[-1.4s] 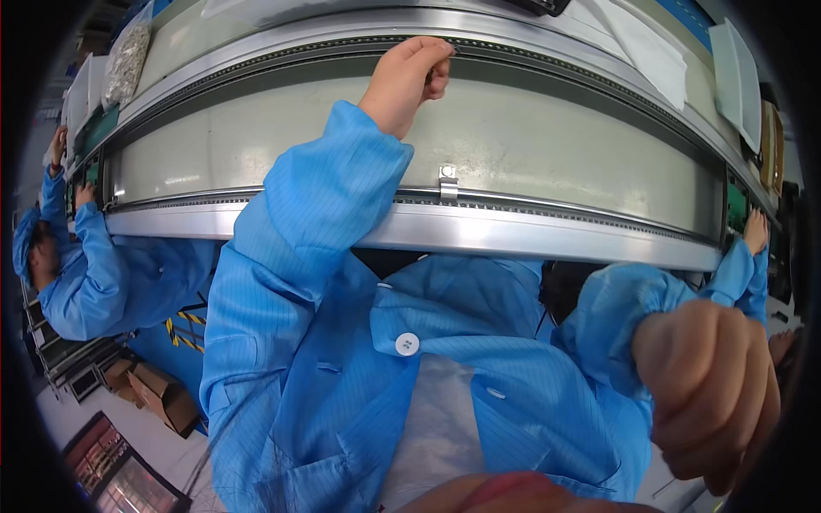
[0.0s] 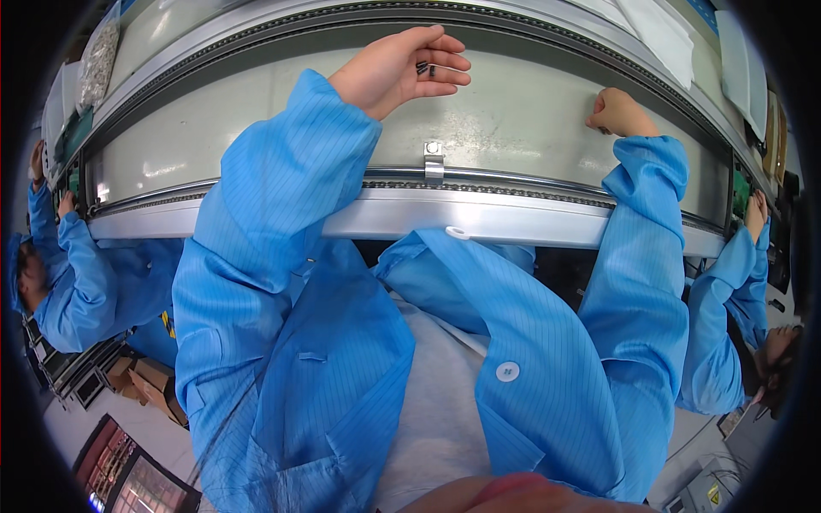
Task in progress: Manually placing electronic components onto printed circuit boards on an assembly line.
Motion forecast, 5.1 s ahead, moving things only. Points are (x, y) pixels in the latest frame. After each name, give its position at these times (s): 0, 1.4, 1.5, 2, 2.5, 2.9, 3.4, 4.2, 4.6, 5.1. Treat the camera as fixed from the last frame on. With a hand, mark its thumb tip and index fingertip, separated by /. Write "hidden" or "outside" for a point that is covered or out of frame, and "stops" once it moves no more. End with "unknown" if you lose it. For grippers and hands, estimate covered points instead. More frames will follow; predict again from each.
handful of small black capacitors: (425, 68) (430, 76) (428, 77) (430, 78) (433, 80) (435, 81) (456, 83) (445, 70) (435, 79) (444, 72)
left hand: (434, 26)/(461, 52) (448, 45)/(458, 66) (446, 47)/(454, 69) (459, 58)/(463, 76) (448, 63)/(454, 77) (465, 52)/(471, 77) (439, 25)/(497, 61) (421, 15)/(484, 51) (455, 43)/(480, 67) (421, 21)/(481, 52)
right hand: (591, 123)/(599, 115) (476, 59)/(468, 47) (478, 62)/(472, 52) (478, 72)/(480, 58) (479, 76)/(481, 60) (483, 73)/(486, 57) (479, 63)/(482, 47) (477, 75)/(476, 62) (483, 58)/(485, 51) (468, 74)/(469, 53)

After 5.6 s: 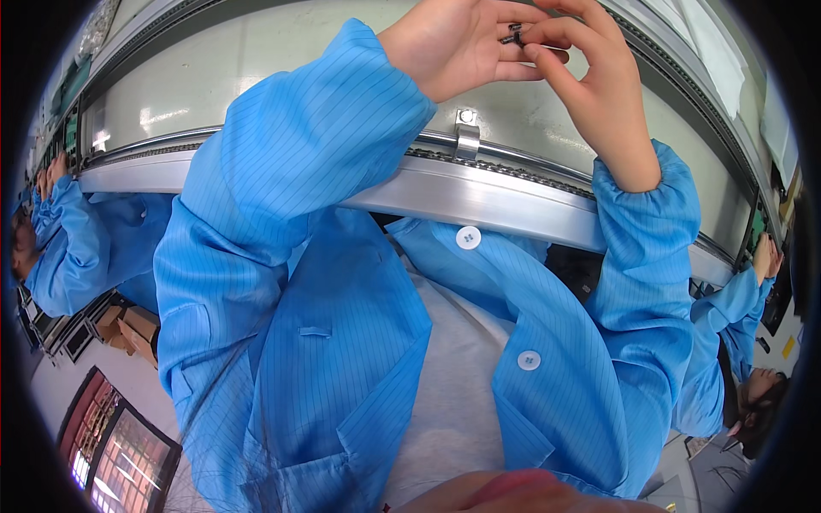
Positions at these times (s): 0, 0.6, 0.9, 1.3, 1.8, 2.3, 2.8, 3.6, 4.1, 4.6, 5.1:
green circuit board in black carrier: (71, 133) (71, 133) (71, 133) (71, 133) (95, 131) (136, 115) (426, 36) (516, 90) stops
small black capacitor: hidden hidden hidden hidden hidden hidden hidden (534, 60) (556, 39) (563, 63) (557, 88)
left hand: outside/(557, 29) outside/(557, 21) outside/(559, 20) outside (123, 132)/(117, 129) (203, 91)/(193, 88) (552, 127)/(544, 127) outside/(576, 30) (536, 36)/(539, 56) (547, 56)/(538, 81) outside/(551, 27)
right hand: (543, 54)/(540, 36) (537, 55)/(536, 34) (542, 54)/(539, 31) (556, 40)/(550, 17) (554, 47)/(546, 33) (557, 42)/(547, 28) (582, 28)/(572, 13) (566, 52)/(567, 39) (564, 54)/(566, 40) (567, 79)/(571, 64) (570, 90)/(577, 85)

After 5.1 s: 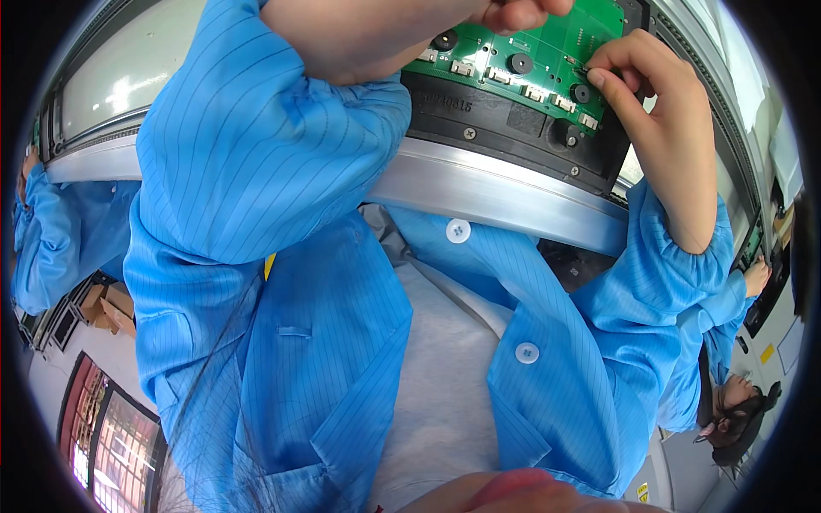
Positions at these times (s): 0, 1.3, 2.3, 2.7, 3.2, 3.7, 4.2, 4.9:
small black capacitor: (582, 69) (608, 92) stops
small black capacitor: hidden hidden (620, 17) (604, 39) (569, 56) (581, 64) (590, 67) (613, 56)
left hand: outside/(604, 2) outside outside/(606, 35) outside outside outside outside outside
right hand: (598, 75)/(607, 71) (606, 78)/(612, 65) (627, 33)/(644, 28) (622, 49)/(625, 39) (590, 65)/(595, 56) (599, 69)/(606, 63) (605, 71)/(613, 66) (621, 57)/(633, 58)

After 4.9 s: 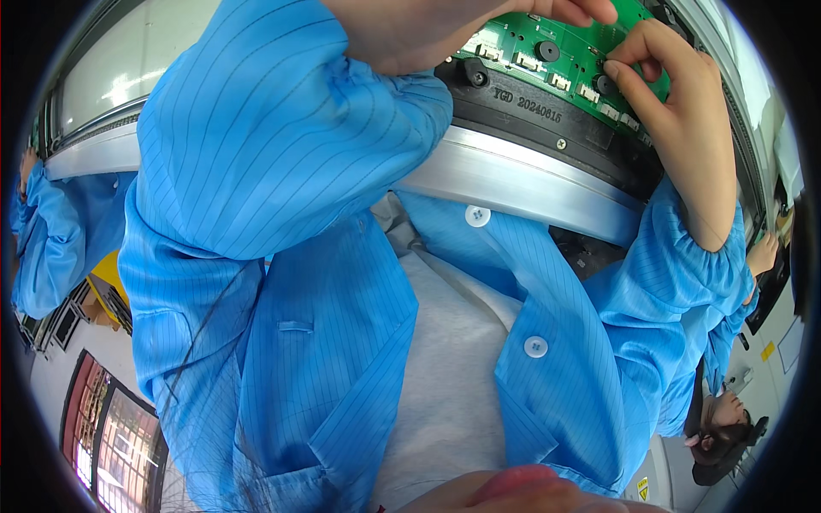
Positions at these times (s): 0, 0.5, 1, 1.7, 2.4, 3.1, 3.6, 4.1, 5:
small black capacitor: (604, 63) (583, 76) (583, 76) (583, 76) (583, 76) (583, 76) (583, 76) (583, 76) hidden
small black capacitor: hidden hidden (544, 27) (589, 16) (530, 53) (555, 60) hidden hidden hidden
small black capacitor: hidden hidden hidden hidden hidden hidden (499, 8) (646, 15) (675, 121)
right hand: (615, 63)/(629, 63) (627, 23)/(637, 13) (569, 37)/(575, 18) (593, 35)/(615, 28) (553, 64)/(564, 57) (595, 85)/(588, 62) (537, 22)/(579, 26) (652, 31)/(660, 36) (685, 129)/(689, 133)

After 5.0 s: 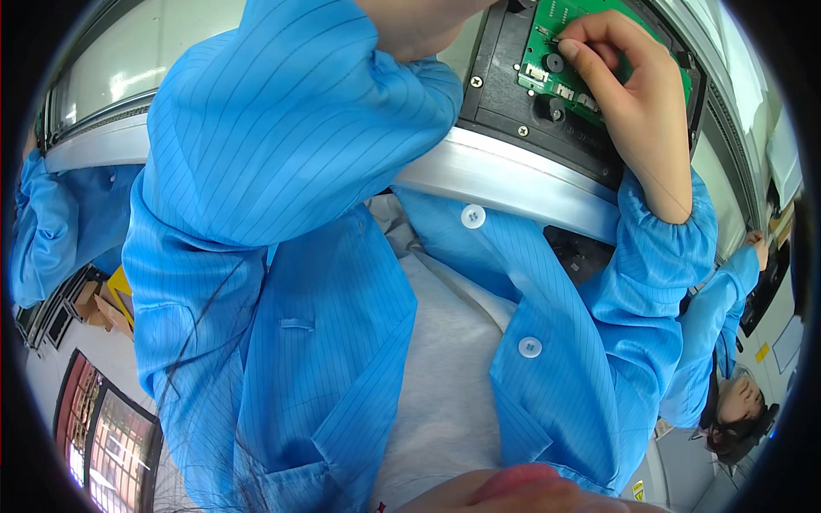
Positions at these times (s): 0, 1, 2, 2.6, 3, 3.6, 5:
green circuit board in black carrier: (588, 71) (588, 71) (588, 71) (588, 71) (588, 71) (667, 131) (724, 201)
small black capacitor: (555, 41) (494, 11) outside (453, 3) (428, 8) hidden hidden
right hand: (571, 46)/(579, 50) (508, 15)/(515, 11) outside (465, 8)/(487, 8) (446, 3)/outside outside/(399, 505) outside

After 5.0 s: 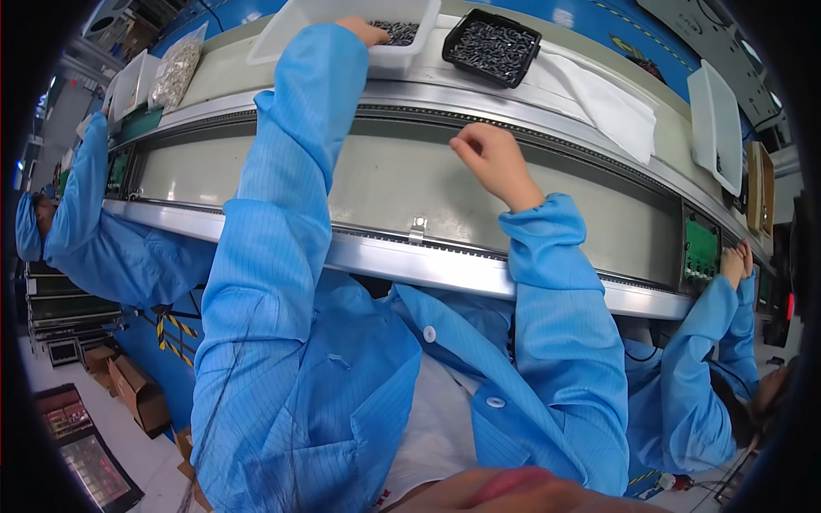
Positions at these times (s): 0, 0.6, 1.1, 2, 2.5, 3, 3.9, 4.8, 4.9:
small bunch of black capacitors: hidden hidden (391, 47) (461, 131) (460, 127) (456, 126) (464, 131) hidden hidden
left hand: (379, 33)/(371, 28) (375, 8)/(373, 7) (400, 50)/(413, 42) (451, 136)/(462, 125) (444, 127)/(447, 130) (444, 131)/(444, 139) (451, 120)/(452, 149) outside (337, 16)/(334, 16)
right hand: (453, 143)/(459, 146) (461, 141)/(465, 142) (462, 129)/(460, 128) (467, 132)/(450, 131) (466, 127)/(456, 124) (461, 132)/(453, 127) (470, 128)/(456, 134) (437, 167)/(435, 160) (437, 167)/(432, 159)

